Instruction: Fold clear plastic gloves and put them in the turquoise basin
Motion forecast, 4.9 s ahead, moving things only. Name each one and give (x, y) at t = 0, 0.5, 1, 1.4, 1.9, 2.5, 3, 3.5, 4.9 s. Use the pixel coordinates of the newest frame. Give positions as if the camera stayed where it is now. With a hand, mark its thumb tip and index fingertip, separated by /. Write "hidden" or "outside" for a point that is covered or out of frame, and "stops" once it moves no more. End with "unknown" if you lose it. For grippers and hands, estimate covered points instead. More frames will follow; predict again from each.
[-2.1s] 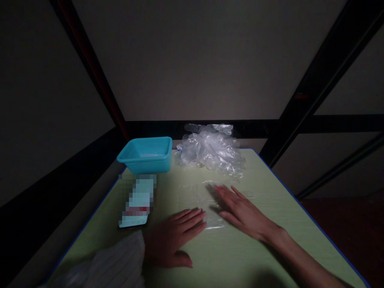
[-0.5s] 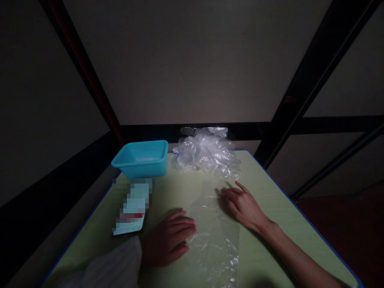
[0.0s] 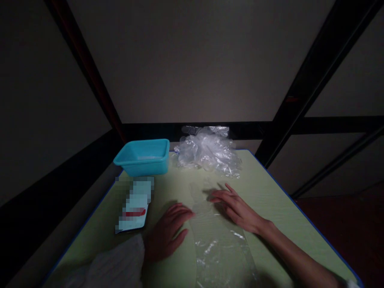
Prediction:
left hand: (185, 231)/(197, 220) (181, 221)/(192, 211) (181, 221)/(191, 215) (182, 220)/(190, 213) (181, 219)/(188, 215) (180, 215)/(186, 211) (181, 217)/(186, 220) stops
right hand: (223, 209)/(208, 200) (219, 221)/(200, 213) (216, 222)/(199, 215) (220, 217)/(204, 207) (232, 205)/(217, 200) (232, 198)/(222, 197) (235, 202)/(228, 205) (234, 202)/(227, 206) (264, 283)/(262, 276)

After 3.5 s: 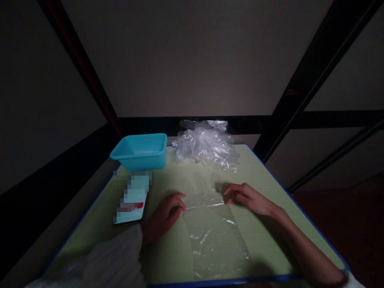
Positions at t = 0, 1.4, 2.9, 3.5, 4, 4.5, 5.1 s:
clear plastic glove: (211, 223) (211, 224) (210, 220) (207, 212) (208, 213) (209, 214) (208, 217)
left hand: (178, 209)/(183, 212) (178, 209)/(184, 211) (172, 216)/(184, 207) (188, 232)/(191, 212) (187, 214)/(186, 221) (186, 216)/(187, 220) (177, 217)/(190, 210)
right hand: (230, 195)/(223, 198) (256, 269)/(255, 263) (252, 246)/(248, 256) (241, 219)/(245, 222) (240, 229)/(226, 216) (226, 218)/(219, 216) (224, 218)/(220, 220)

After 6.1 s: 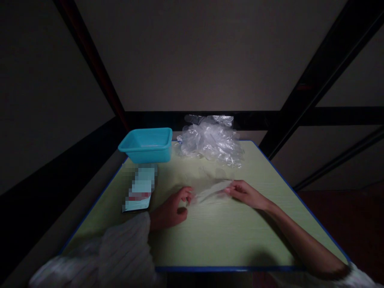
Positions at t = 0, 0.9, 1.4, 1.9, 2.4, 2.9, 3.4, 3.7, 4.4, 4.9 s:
clear plastic glove: (209, 190) (208, 182) stops
left hand: (181, 210)/(193, 196) (188, 195)/(186, 180) (189, 198)/(185, 178) (189, 198)/(183, 177) (187, 198)/(184, 177) (186, 198)/(189, 184) (194, 219)/(203, 196) (194, 221)/(202, 196) (195, 224)/(202, 195) (193, 226)/(203, 197)
right hand: (225, 191)/(224, 197) (222, 184)/(223, 177) (225, 190)/(225, 174) (226, 193)/(224, 175) (226, 194)/(223, 175) (225, 193)/(221, 176) (225, 193)/(221, 177) (226, 191)/(220, 179) (218, 230)/(205, 195) (219, 236)/(206, 198)

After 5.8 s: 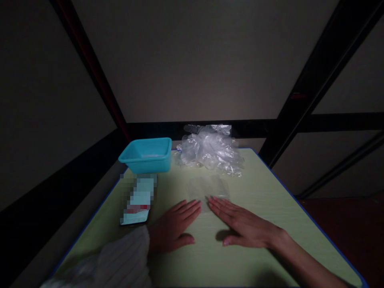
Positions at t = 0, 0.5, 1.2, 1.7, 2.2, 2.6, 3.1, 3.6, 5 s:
clear plastic glove: (208, 194) (208, 195) (207, 194) (208, 197) (211, 204) (210, 226) stops
left hand: (195, 244)/(205, 210) (191, 225)/(200, 211) (191, 220)/(198, 212) (189, 211)/(194, 213) (187, 207)/(187, 211) (187, 201)/(182, 204) (183, 202)/(182, 207) (185, 211)/(195, 198) (179, 210)/(190, 195)
right hand: (222, 249)/(207, 206) (225, 216)/(216, 207) (231, 204)/(219, 204) (226, 199)/(224, 202) (233, 196)/(233, 200) (223, 198)/(227, 200) (221, 197)/(226, 204) (216, 214)/(206, 197) (222, 215)/(211, 194)

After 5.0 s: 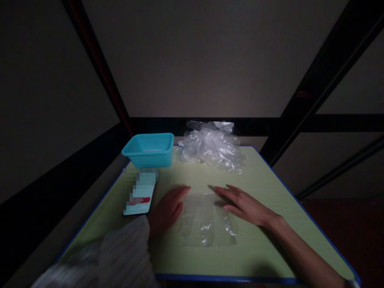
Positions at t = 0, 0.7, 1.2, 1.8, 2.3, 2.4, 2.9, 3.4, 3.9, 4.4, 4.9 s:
clear plastic glove: (208, 219) (204, 216) (201, 215) (206, 214) (205, 205) (204, 203) (204, 203) stops
left hand: (180, 203)/(191, 189) (180, 198)/(188, 184) (181, 197)/(188, 182) (184, 209)/(194, 198) (183, 203)/(194, 190) (182, 201)/(193, 188) (191, 225)/(208, 218) (192, 223)/(205, 218) (192, 220)/(202, 215) stops
right hand: (222, 209)/(212, 189) (223, 202)/(214, 185) (224, 198)/(213, 191) (226, 194)/(217, 185) (228, 196)/(218, 190) (228, 198)/(218, 193) (229, 200)/(220, 197) (229, 200)/(219, 197) (227, 204)/(218, 204) (221, 205)/(213, 194) (220, 215)/(210, 193)

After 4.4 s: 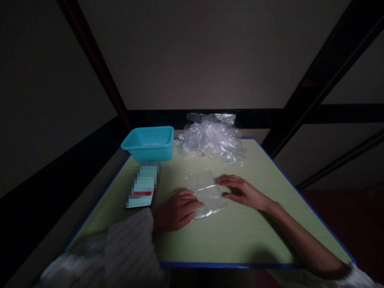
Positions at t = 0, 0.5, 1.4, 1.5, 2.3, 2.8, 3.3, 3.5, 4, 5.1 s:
left hand: (195, 213)/(204, 208) (195, 212)/(204, 208) (191, 202)/(198, 200) (191, 202)/(197, 200) (183, 190)/(188, 187) stops
right hand: (223, 197)/(215, 187) (222, 206)/(211, 186) (221, 198)/(213, 181) (219, 193)/(213, 178) (219, 194)/(214, 177) (220, 191)/(211, 186) (221, 191)/(213, 188) (221, 196)/(214, 191) (224, 210)/(222, 211) (224, 199)/(217, 194)

